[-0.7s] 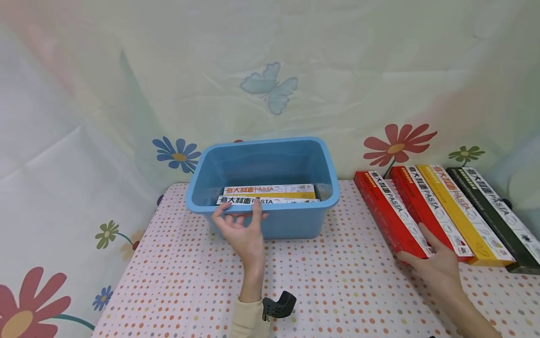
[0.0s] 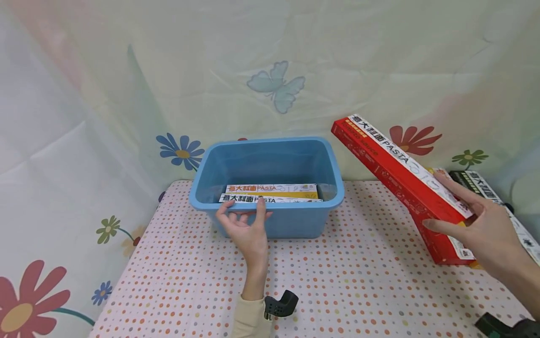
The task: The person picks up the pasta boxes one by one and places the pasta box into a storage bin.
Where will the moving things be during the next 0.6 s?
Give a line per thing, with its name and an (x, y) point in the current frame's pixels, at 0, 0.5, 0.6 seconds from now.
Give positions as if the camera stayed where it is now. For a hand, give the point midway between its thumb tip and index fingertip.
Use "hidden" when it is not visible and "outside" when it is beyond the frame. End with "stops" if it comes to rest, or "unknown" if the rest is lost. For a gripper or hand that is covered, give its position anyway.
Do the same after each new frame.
red pasta box: (400, 171) (320, 150) (307, 154)
right hand: (442, 195) (363, 160) (349, 160)

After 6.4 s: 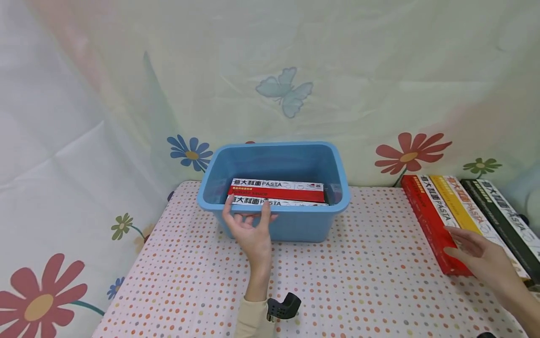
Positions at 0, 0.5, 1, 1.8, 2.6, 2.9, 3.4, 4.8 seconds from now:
red pasta box: (438, 222) (438, 222) (438, 222) (429, 225) (429, 224) (429, 224) (424, 224) (282, 177)
right hand: (460, 235) (468, 239) (463, 241) (464, 250) (459, 249) (459, 250) (462, 246) (325, 179)

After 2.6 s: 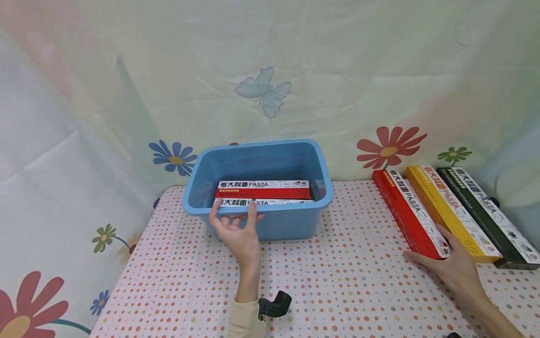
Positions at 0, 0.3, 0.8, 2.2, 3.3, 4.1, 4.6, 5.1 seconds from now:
red pasta box: (410, 213) (410, 213) (405, 214) (267, 177) (260, 194) (258, 193) (259, 193) (260, 200)
right hand: (438, 236) (438, 236) (440, 232) (309, 177) (295, 189) (295, 190) (295, 189) (300, 173)

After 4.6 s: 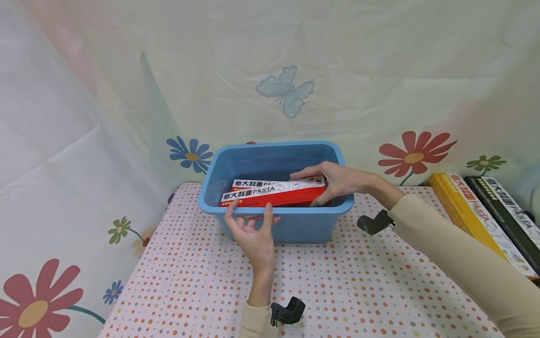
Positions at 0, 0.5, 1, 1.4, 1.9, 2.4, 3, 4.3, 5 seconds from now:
yellow pasta box: (475, 217) (475, 217) (475, 217) (475, 217) (475, 217) (475, 217) (490, 225) (500, 227) (490, 226)
right hand: (311, 191) (318, 175) (397, 180) (482, 197) (514, 231) (519, 232) (522, 235) (510, 260) (510, 261)

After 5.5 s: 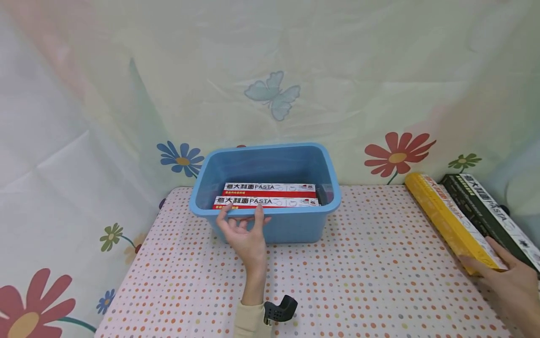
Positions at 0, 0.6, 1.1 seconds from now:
yellow pasta box: (453, 223) (400, 188) (313, 157)
right hand: (494, 249) (446, 209) (365, 167)

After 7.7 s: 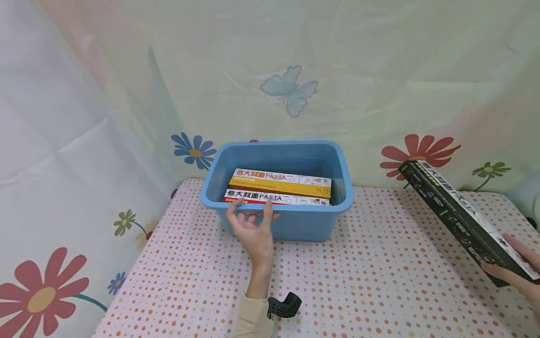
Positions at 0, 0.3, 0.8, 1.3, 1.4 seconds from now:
black pasta box: hidden (415, 196) (314, 170) (282, 182) (278, 183)

